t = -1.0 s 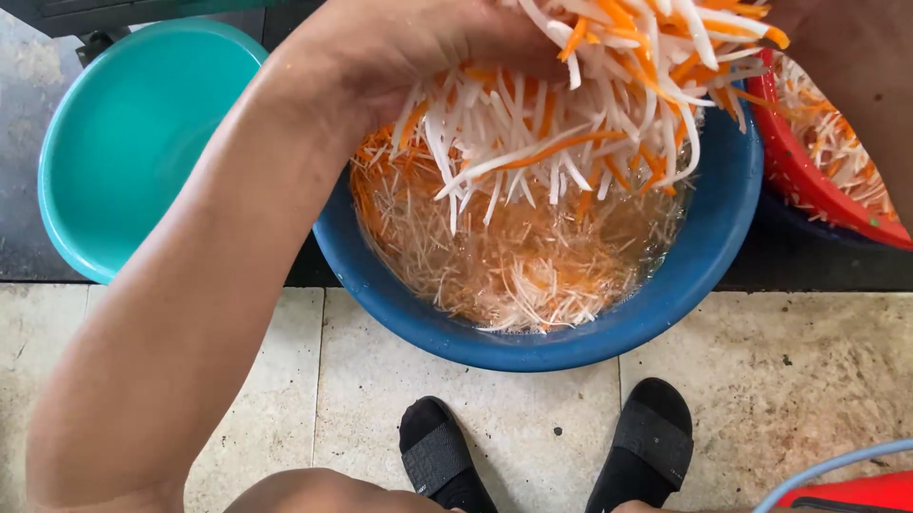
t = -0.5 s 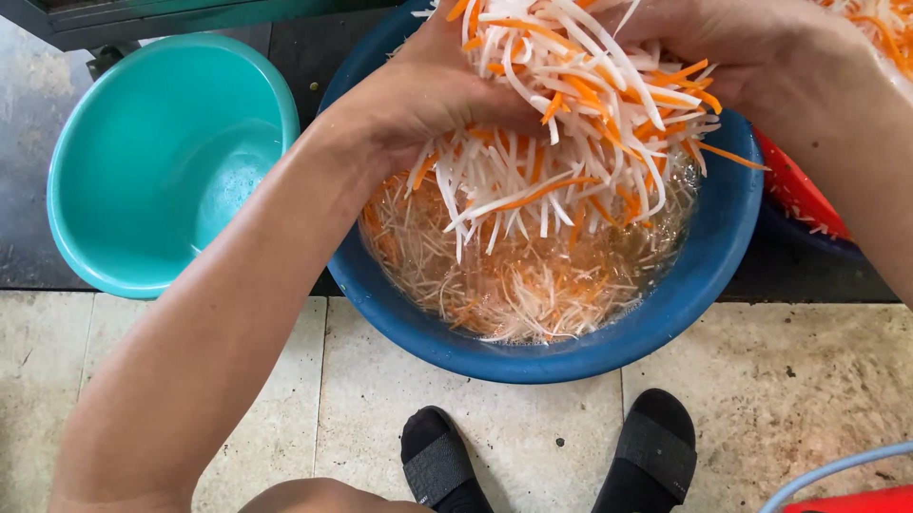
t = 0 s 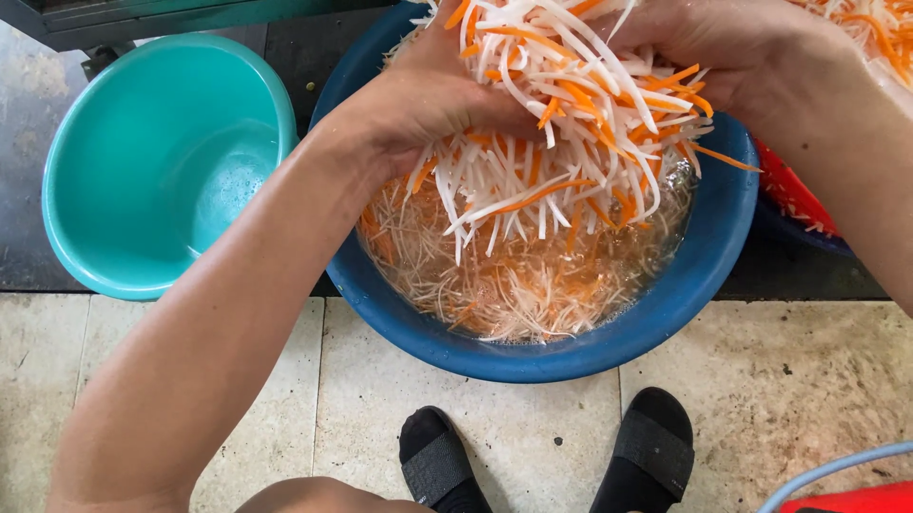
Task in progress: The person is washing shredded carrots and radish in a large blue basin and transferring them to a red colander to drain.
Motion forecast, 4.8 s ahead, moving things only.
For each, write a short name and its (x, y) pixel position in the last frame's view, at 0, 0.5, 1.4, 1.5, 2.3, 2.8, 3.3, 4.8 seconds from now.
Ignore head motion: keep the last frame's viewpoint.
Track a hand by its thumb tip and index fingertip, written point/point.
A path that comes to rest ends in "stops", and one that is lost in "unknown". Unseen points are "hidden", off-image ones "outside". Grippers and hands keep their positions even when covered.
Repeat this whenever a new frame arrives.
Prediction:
handful of shredded carrot and radish: (559, 121) (556, 123) (554, 145) (559, 142) (552, 155) (542, 181) (534, 233) hidden
red colander of shredded vegetables: (849, 107) (849, 107) (849, 107) (849, 107) (849, 107) (849, 107) (849, 107) outside
left hand: (544, 135)/(545, 33) (543, 146)/(550, 32) (544, 187)/(545, 94) (549, 185)/(546, 87) (544, 195)/(534, 94) (536, 215)/(526, 129) (477, 236)/(456, 187) (803, 102)/(773, 81)
right hand: (574, 51)/(542, 57) (578, 54)/(551, 52) (566, 127)/(536, 133) (570, 126)/(537, 131) (569, 134)/(537, 135) (552, 161)/(528, 164) (575, 172)/(575, 147) outside

